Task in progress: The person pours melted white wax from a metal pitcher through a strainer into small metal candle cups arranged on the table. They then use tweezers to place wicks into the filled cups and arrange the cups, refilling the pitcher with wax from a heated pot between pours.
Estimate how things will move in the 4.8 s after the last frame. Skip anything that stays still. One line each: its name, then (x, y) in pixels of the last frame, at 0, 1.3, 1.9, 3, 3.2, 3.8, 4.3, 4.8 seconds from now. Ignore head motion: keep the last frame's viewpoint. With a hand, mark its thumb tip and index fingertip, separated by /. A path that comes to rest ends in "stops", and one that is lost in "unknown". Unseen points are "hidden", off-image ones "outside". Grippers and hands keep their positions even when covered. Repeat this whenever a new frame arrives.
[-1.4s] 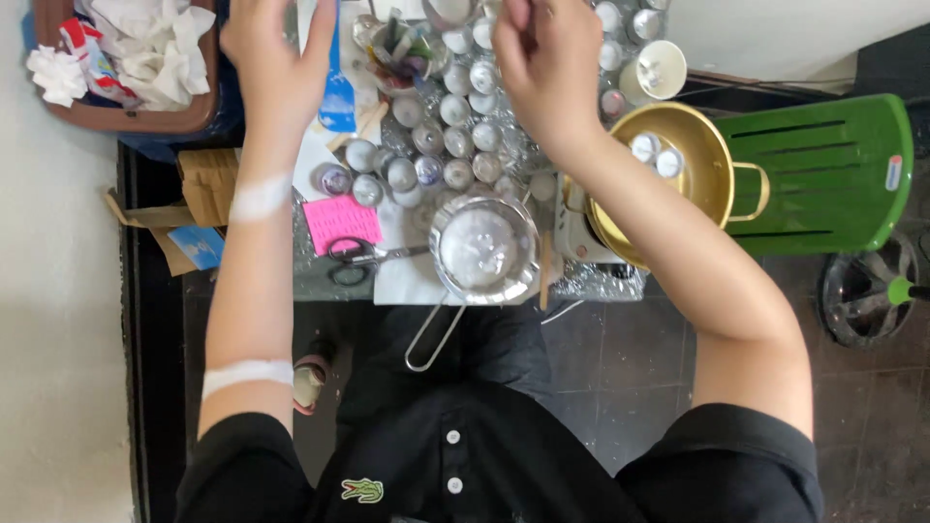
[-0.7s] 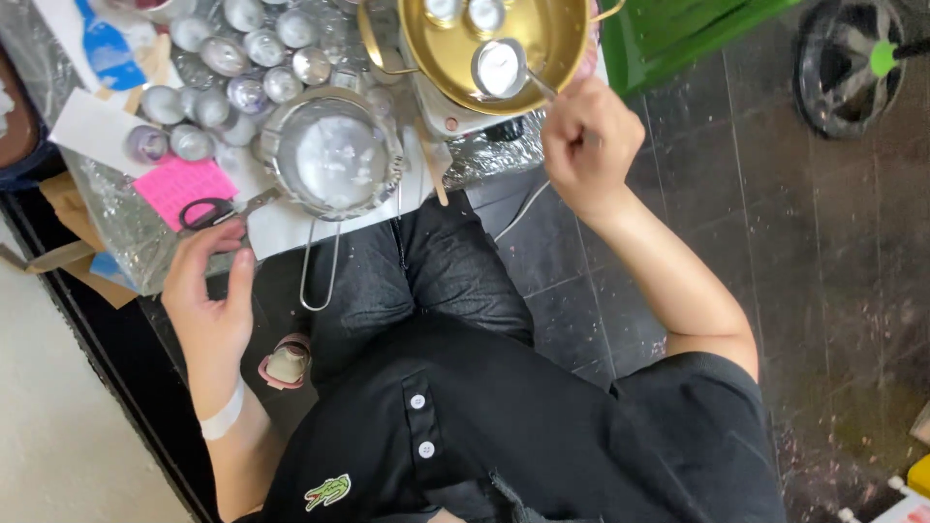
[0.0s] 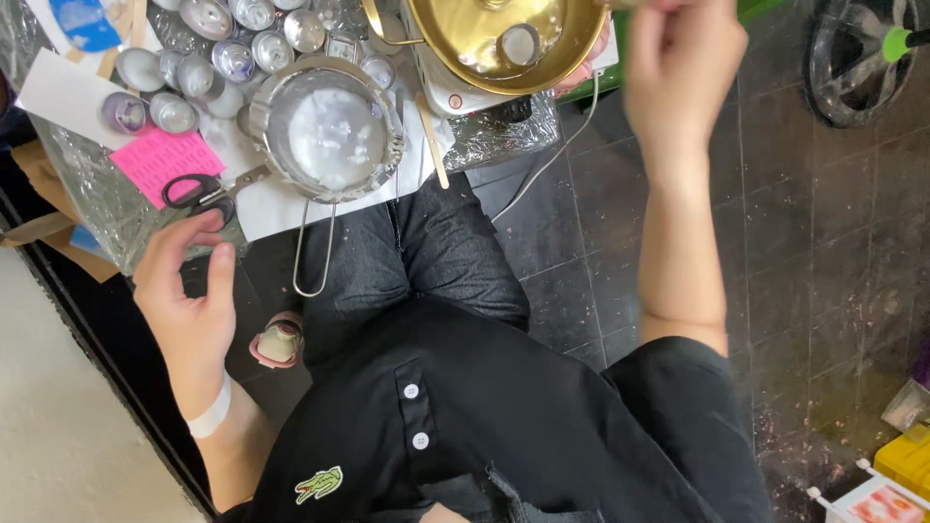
metal tweezers: hidden (624, 73) (594, 129) (447, 176) (439, 185) (446, 191) (437, 190) (433, 189)
steel melting pitcher with wire handle: (327, 132) (340, 149) (336, 151) (309, 147) stops
small empty metal candle cup: (171, 113) (171, 113) (171, 113) (171, 113) (171, 113) (195, 122) (171, 154) (157, 174)
left hand: (227, 247)/(213, 225) (337, 278)/(340, 264) (342, 272)/(323, 274) (273, 255)/(269, 235) (260, 239)/(249, 222) (236, 124)/(225, 111) (191, 183)/(180, 183) (183, 190)/(145, 181)
right hand: (646, 1)/(650, 18) (594, 56)/(613, 67) (599, 117)/(601, 118) (465, 181)/(449, 179) (441, 180)/(430, 181) (436, 184)/(429, 182) stops

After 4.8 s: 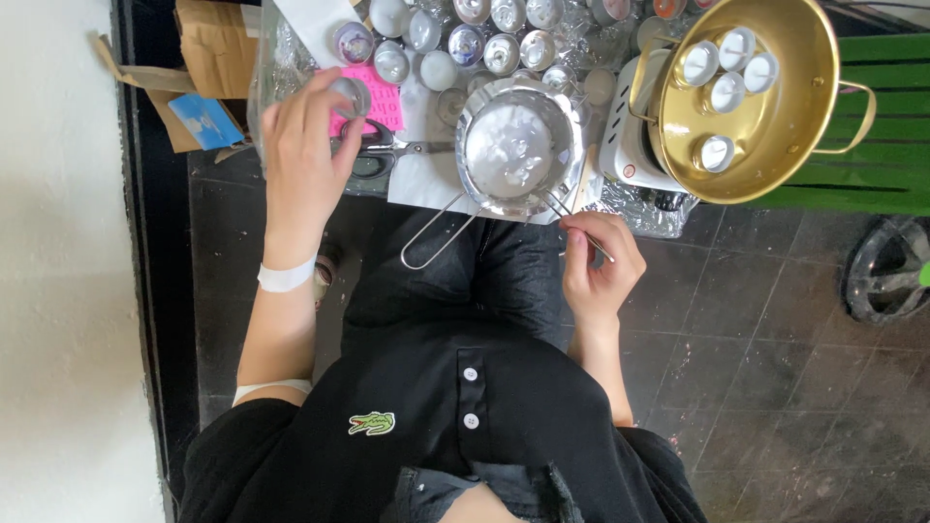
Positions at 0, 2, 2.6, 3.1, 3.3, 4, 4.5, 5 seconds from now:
metal tweezers: (578, 227) (572, 213) (583, 209) (531, 192) (534, 216) (523, 206) stops
small empty metal candle cup: (349, 99) hidden (473, 156) (493, 168) (488, 179) (498, 184) (503, 190) (505, 194)
right hand: (574, 223)/(572, 219) (576, 231)/(580, 225) (581, 219)/(593, 217) (540, 211)/(548, 199) (540, 226)/(552, 215) (521, 214)/(529, 196) (526, 215)/(534, 198) (521, 210)/(525, 199)

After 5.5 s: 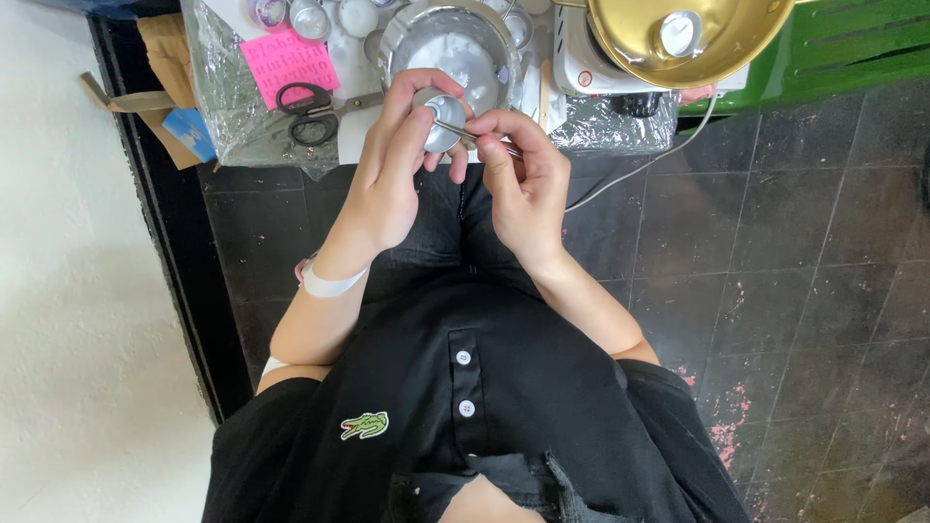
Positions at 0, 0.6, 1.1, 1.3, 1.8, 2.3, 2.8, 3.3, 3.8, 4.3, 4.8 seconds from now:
metal tweezers: (468, 135) (474, 157) (477, 161) (472, 156) (459, 145) (454, 151) (505, 159) (493, 149) (505, 146) (561, 118) (619, 99)
small empty metal candle cup: (439, 121) (427, 125) (444, 126) (445, 128) (448, 136) (441, 137) (425, 124) (451, 126) (450, 122) (455, 124) (332, 96)
short white candle wick: hidden hidden hidden hidden hidden hidden hidden hidden hidden (482, 121) (542, 101)
left hand: (420, 110)/(454, 96) (399, 108)/(441, 94) (421, 127)/(452, 98) (424, 128)/(452, 106) (428, 130)/(453, 112) (419, 123)/(453, 108) (404, 119)/(437, 102) (437, 144)/(457, 100) (436, 137)/(456, 96) (431, 129)/(462, 89) (332, 103)/(341, 72)
right hand: (486, 138)/(475, 128) (474, 163)/(480, 142) (467, 156)/(474, 140) (463, 154)/(482, 144) (476, 148)/(474, 151) (472, 153)/(462, 161) (511, 164)/(515, 167) (450, 150)/(479, 132) (450, 136)/(490, 137) (472, 140)/(529, 137) (527, 113)/(585, 110)

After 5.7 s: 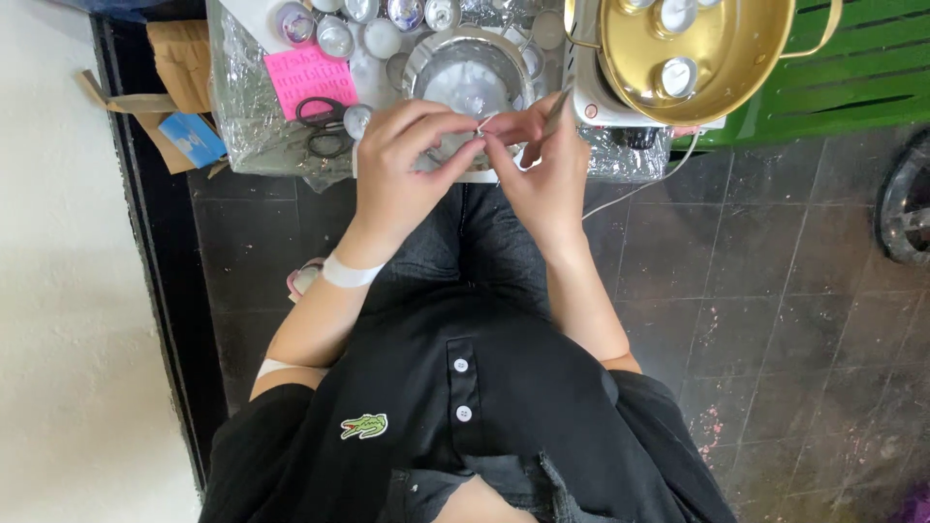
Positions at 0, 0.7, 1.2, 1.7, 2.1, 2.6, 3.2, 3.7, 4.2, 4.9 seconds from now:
metal tweezers: (555, 113) (558, 138) (623, 155) (697, 175) (765, 193) (706, 178) (564, 141) (547, 145) hidden hidden
small empty metal candle cup: (357, 122) (357, 122) (357, 122) (357, 122) (357, 122) (357, 122) (364, 123) (384, 132) (438, 139) (446, 145)
short white candle wick: (484, 123) (482, 123) (337, 68) outside hidden hidden hidden hidden hidden hidden
left hand: (471, 142)/(461, 119) (473, 121)/(457, 131) (343, 90)/(340, 89) (355, 13)/(335, 7) outside outside (378, 139)/(352, 101) (405, 155)/(365, 100) (447, 169)/(424, 108) (448, 175)/(439, 111)
right hand: (493, 129)/(536, 131) (487, 145)/(537, 143) outside outside (678, 168)/(714, 190) (679, 177)/(663, 197) (561, 157)/(577, 156) (539, 164)/(551, 150) (451, 149)/(443, 127) (456, 146)/(458, 132)

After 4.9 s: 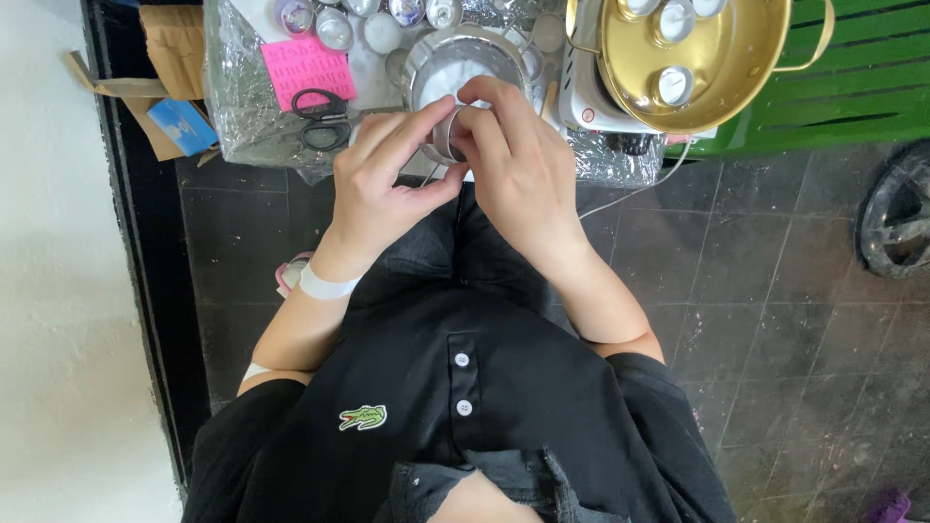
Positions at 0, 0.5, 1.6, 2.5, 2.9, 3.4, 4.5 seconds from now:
small empty metal candle cup: (453, 134) (470, 148) (435, 116) (462, 136) (467, 136) (436, 121) (316, 39)
left hand: (451, 165)/(447, 100) (463, 174)/(464, 116) (431, 133)/(424, 82) (452, 159)/(446, 113) (457, 155)/(453, 114) (427, 137)/(403, 82) (340, 79)/(293, 21)
right hand: (461, 137)/(466, 121) (476, 159)/(485, 145) (501, 151)/(501, 156) (457, 146)/(468, 132) (475, 142)/(488, 139) (561, 130)/(549, 149) unknown

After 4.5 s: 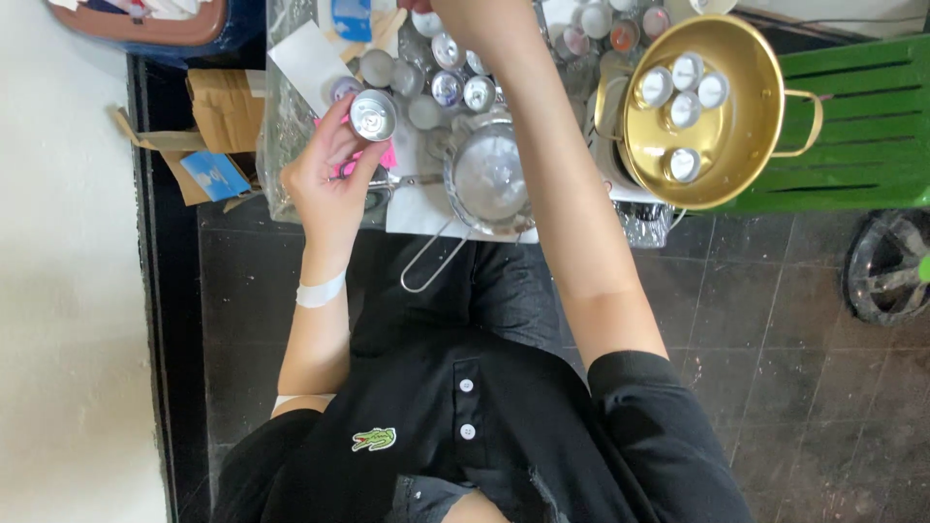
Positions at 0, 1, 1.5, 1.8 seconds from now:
small empty metal candle cup: (372, 115) (412, 109) hidden hidden
left hand: (385, 144)/(351, 96) (427, 133)/(381, 85) (433, 161)/(410, 116) (402, 151)/(392, 130)

